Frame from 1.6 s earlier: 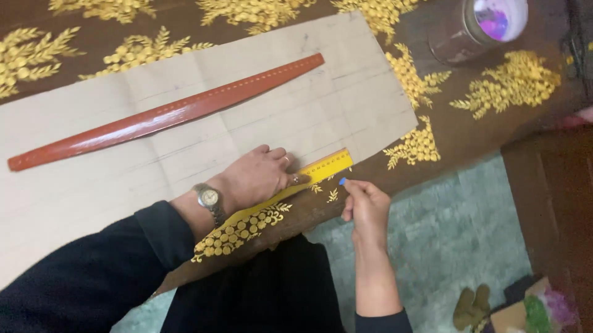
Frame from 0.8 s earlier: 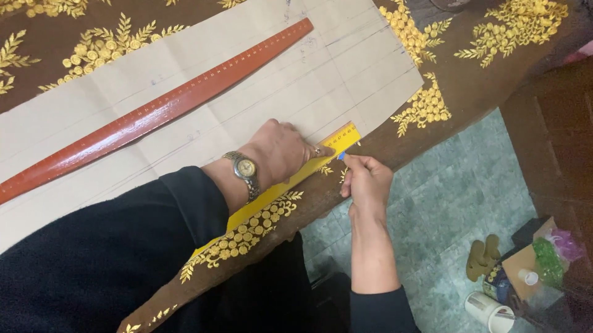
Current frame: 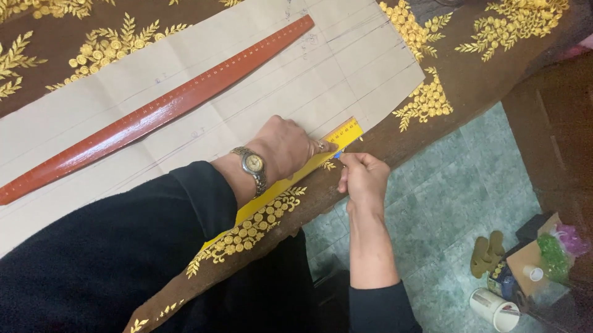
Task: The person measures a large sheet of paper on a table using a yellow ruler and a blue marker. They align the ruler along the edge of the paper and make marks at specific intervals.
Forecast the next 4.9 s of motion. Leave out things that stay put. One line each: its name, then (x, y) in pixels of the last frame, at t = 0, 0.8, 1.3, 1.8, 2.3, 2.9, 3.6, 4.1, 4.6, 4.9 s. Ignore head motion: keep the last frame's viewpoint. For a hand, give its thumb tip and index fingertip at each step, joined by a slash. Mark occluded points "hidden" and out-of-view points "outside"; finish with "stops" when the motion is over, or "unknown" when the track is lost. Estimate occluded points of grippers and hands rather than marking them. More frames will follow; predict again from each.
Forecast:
yellow ruler: (259, 203) (256, 205) (251, 207) (248, 210) (241, 211) (245, 213) (243, 211) stops
small blue marking chalk: (338, 155) (329, 163) (322, 167) (307, 180) (317, 172) (307, 179) (276, 204) (296, 186) (291, 190) (281, 197)
left hand: (289, 172)/(329, 146) (291, 178)/(298, 156) (289, 172)/(318, 147) (289, 174)/(328, 146) (289, 178)/(315, 155) (284, 179)/(319, 151) (283, 180)/(315, 151) (273, 188)/(297, 164) (272, 190)/(301, 163) (271, 189)/(302, 161)
right hand: (343, 157)/(341, 159) (334, 163)/(333, 167) (326, 169)/(324, 172) (313, 180)/(310, 179) (321, 175)/(319, 175) (311, 180)/(308, 182) (281, 204)/(278, 206) (298, 190)/(297, 188) (295, 194)/(293, 193) (285, 199)/(282, 199)

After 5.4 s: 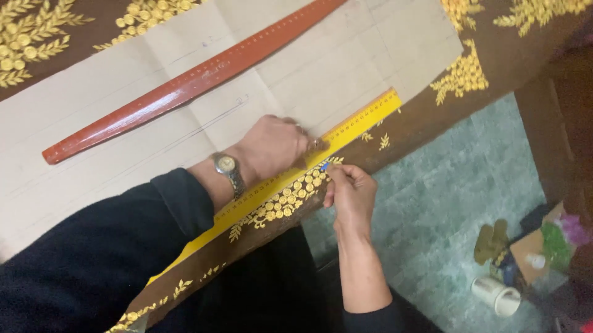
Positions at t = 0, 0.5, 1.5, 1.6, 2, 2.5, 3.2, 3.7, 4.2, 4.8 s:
small blue marking chalk: (325, 167) (319, 170) (308, 176) (308, 176) (293, 186) (292, 190) (287, 189) (273, 207) (279, 201) (281, 207)
left hand: (300, 163)/(300, 157) (286, 174)/(315, 149) (281, 181)/(315, 148) (280, 182)/(315, 149) (279, 182)/(316, 149) (282, 187)/(283, 171) (260, 194)/(295, 168) (263, 198)/(278, 173) (212, 237)/(220, 194) (203, 243)/(220, 197)
right hand: (329, 168)/(327, 169) (322, 171)/(320, 170) (313, 177)/(310, 177) (312, 179)/(308, 178) (299, 191)/(294, 190) (296, 192)/(294, 189) (292, 192)/(290, 192) (277, 209)/(274, 207) (282, 205)/(281, 204) (283, 211)/(283, 208)

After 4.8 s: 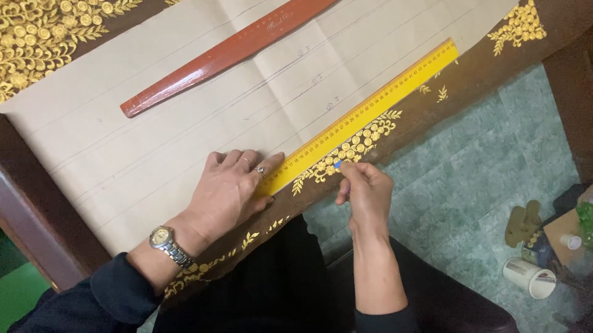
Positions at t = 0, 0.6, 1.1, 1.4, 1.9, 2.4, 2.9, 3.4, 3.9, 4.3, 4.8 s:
small blue marking chalk: (338, 166) (337, 166) (333, 161) (329, 160) (325, 164) (295, 187) (301, 187) (301, 191) stops
left hand: (266, 201)/(281, 155) (265, 203)/(280, 160) (270, 184)/(287, 170) (268, 193)/(292, 168) (269, 196)/(297, 166) (271, 194)/(296, 166) (271, 196)/(289, 174) (263, 215)/(291, 173) stops
right hand: (341, 168)/(340, 167) (341, 169)/(340, 169) (338, 164)/(337, 164) (335, 164)/(332, 163) (329, 165)/(328, 168) (300, 189)/(295, 189) (304, 190)/(303, 189) (304, 193)/(303, 192) (308, 195)/(306, 193) stops

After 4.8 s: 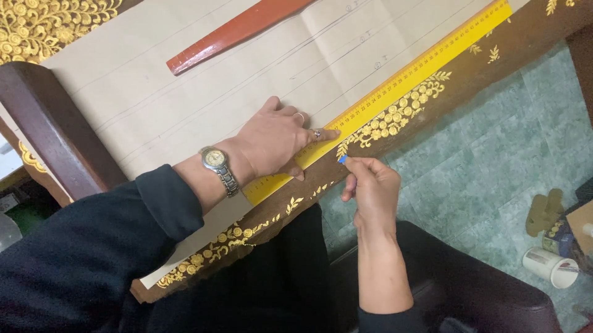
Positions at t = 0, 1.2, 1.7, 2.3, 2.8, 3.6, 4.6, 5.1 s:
small blue marking chalk: (343, 159) (338, 149) (318, 165) (324, 161) (315, 167) (312, 170) (278, 194) (287, 185)
left hand: (300, 180)/(333, 135) (291, 171)/(329, 146) (295, 174)/(312, 153) (288, 176)/(322, 151) (284, 183)/(305, 157) (276, 183)/(316, 152) (274, 183)/(315, 154) (267, 188)/(302, 158)
right hand: (347, 162)/(345, 160) (344, 152)/(341, 154) (322, 167)/(319, 169) (329, 163)/(327, 162) (320, 169)/(317, 169) (317, 173)/(314, 171) (285, 196)/(282, 194) (291, 186)/(289, 185)

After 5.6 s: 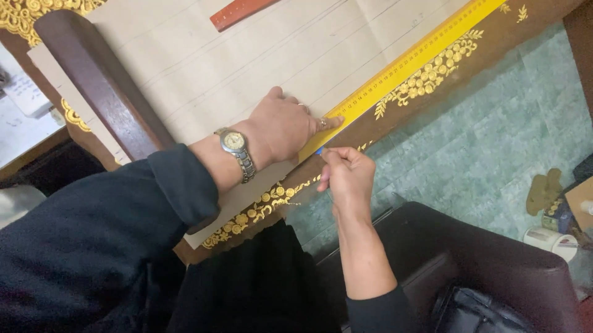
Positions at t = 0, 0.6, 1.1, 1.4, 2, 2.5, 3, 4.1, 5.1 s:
small blue marking chalk: (321, 152) (310, 160) (321, 158) (395, 110) (450, 14) outside outside (386, 0) (210, 124)
dark wooden weight block: (125, 106) (125, 106) (125, 106) (125, 106) (125, 106) (125, 106) (125, 106) (125, 106) (135, 120)
left hand: (294, 156)/(336, 124) (291, 156)/(339, 123) (292, 160)/(330, 126) (272, 145)/(275, 131) (292, 163)/(242, 127) (292, 125)/(227, 121) (307, 124)/(257, 97) (298, 147)/(278, 128) (199, 161)/(132, 154)
right hand: (325, 153)/(321, 153) (313, 161)/(311, 161) (327, 162)/(323, 159) (403, 115)/(399, 114) (458, 7)/(458, 16) outside outside outside (211, 121)/(214, 122)

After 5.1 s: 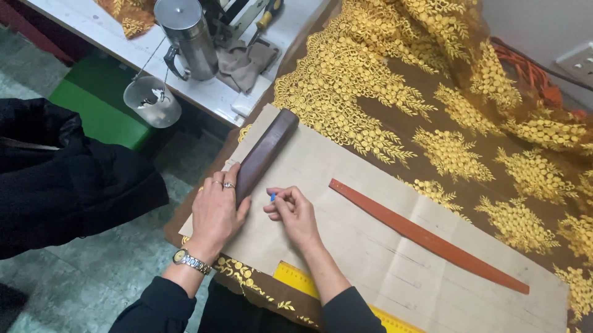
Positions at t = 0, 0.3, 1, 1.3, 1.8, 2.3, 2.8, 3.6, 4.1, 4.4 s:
yellow ruler: (375, 317) (375, 317) (375, 317) (375, 317) (394, 318) (392, 318) (355, 283) (331, 289) (271, 254) (263, 252)
small blue marking chalk: (273, 198) (273, 195) (273, 196) (296, 191) (447, 283) (486, 332) outside (440, 300) (386, 285) (382, 299)
left hand: (248, 202)/(237, 165) (250, 198)/(236, 162) (255, 190)/(243, 153) (274, 246)/(273, 242) (304, 286)/(318, 269) (306, 280)/(306, 268) (273, 235)/(256, 247) (234, 287)/(228, 270) (158, 225)/(163, 205) (154, 210)/(160, 203)
right hand: (276, 198)/(275, 199) (276, 196)/(275, 198) (275, 195)/(275, 197) (297, 191)/(297, 193) (452, 287)/(452, 292) outside outside (443, 303)/(443, 304) (389, 288)/(390, 290) (385, 302)/(381, 308)

